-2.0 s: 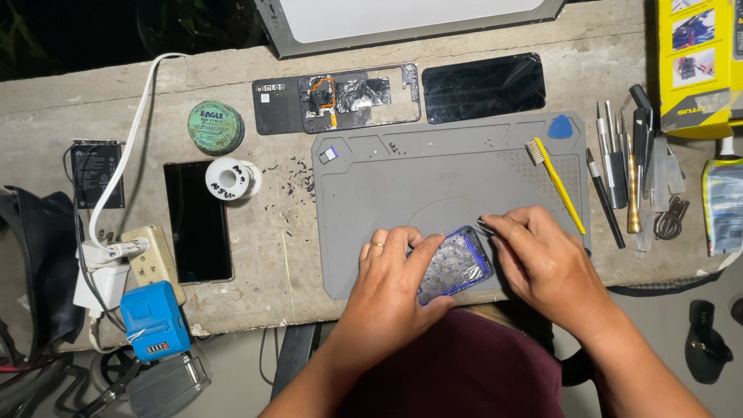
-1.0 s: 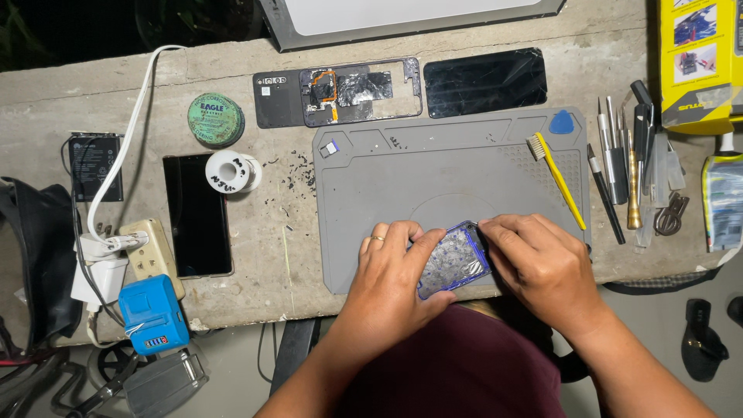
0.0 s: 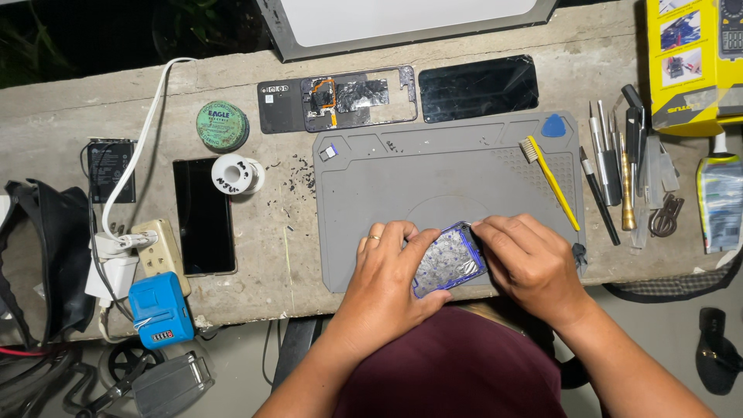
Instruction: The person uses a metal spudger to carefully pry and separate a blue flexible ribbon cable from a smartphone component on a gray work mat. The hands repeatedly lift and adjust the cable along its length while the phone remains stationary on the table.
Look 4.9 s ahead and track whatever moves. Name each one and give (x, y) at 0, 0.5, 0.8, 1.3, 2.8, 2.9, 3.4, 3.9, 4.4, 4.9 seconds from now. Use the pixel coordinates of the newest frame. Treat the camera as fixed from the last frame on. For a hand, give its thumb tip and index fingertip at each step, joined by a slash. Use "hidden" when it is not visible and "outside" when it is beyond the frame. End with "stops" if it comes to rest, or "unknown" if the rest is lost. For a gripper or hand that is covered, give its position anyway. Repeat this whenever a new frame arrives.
metal spudger: (475, 228) (474, 228) (474, 228) (473, 228) (474, 227) (473, 227) (471, 227) (471, 229) (476, 228) (476, 246)
left hand: (446, 298)/(439, 238) (445, 297)/(438, 237) (445, 297)/(437, 238) (446, 295)/(436, 235) (446, 298)/(437, 234) (446, 297)/(437, 234) (446, 297)/(437, 235) (445, 297)/(436, 234) (447, 296)/(436, 235) (457, 247)/(458, 231)
right hand: (482, 234)/(476, 227) (492, 228)/(476, 226) (493, 227)/(477, 227) (494, 226)/(478, 227) (485, 233)/(477, 224) (484, 232)/(477, 223) (484, 227)/(475, 223) (488, 226)/(476, 226) (490, 228)/(481, 225) (481, 246)/(474, 242)

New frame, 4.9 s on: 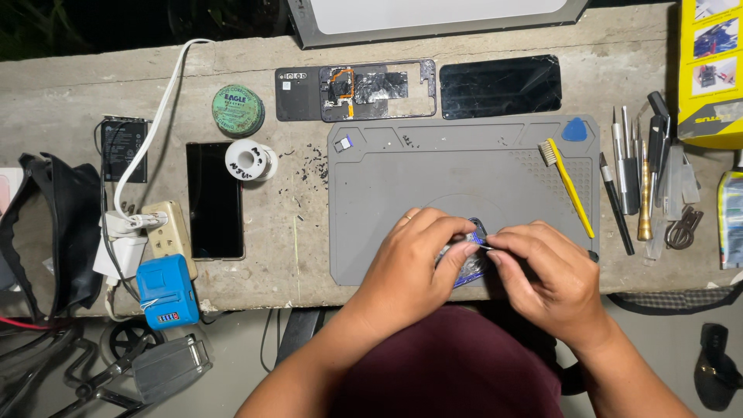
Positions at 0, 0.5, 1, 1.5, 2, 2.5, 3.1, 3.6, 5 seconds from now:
blue and silver phone frame: (455, 265) (435, 266) (446, 263) (450, 262) (458, 257) (456, 255) (454, 253) (455, 250) (453, 260)
metal spudger: (490, 247) (474, 244) (506, 224) (493, 232) (470, 213) (457, 209) (455, 205) (455, 203) (463, 209)
left hand: (471, 247)/(472, 230) (400, 220)/(411, 231) (430, 284)/(417, 234) (450, 297)/(443, 239) (473, 292)/(439, 230) (478, 289)/(436, 230) (477, 289)/(439, 232) (481, 284)/(440, 232) (455, 261)/(435, 216)
right hand: (495, 247)/(488, 243) (480, 244)/(473, 245) (510, 227)/(506, 216) (502, 237)/(498, 224) (479, 218)/(472, 203) (469, 220)/(460, 206) (466, 210)/(458, 205) (466, 209)/(457, 203) (472, 217)/(468, 210)

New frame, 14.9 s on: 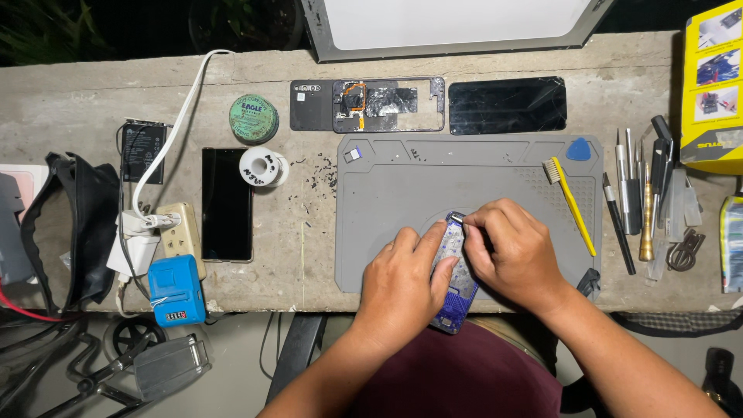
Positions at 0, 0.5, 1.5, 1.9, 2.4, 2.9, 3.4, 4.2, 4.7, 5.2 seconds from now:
metal spudger: (462, 218) (462, 219) (463, 218) (462, 217) (461, 217) (459, 217) (461, 217) (458, 238) (476, 218) (462, 220)
left hand: (450, 260)/(442, 222) (450, 260)/(442, 222) (451, 261)/(443, 222) (452, 261)/(444, 223) (453, 263)/(443, 223) (452, 262)/(446, 222) (450, 261)/(447, 222) (439, 218)/(439, 235) (318, 209)/(320, 193) (458, 267)/(456, 239)
right hand: (470, 222)/(470, 225) (472, 221)/(472, 225) (471, 223)/(471, 225) (467, 222)/(468, 222) (469, 222)/(471, 226) (468, 222)/(471, 227) (470, 221)/(472, 224) (460, 242)/(457, 231) (476, 229)/(475, 215) (469, 230)/(464, 222)

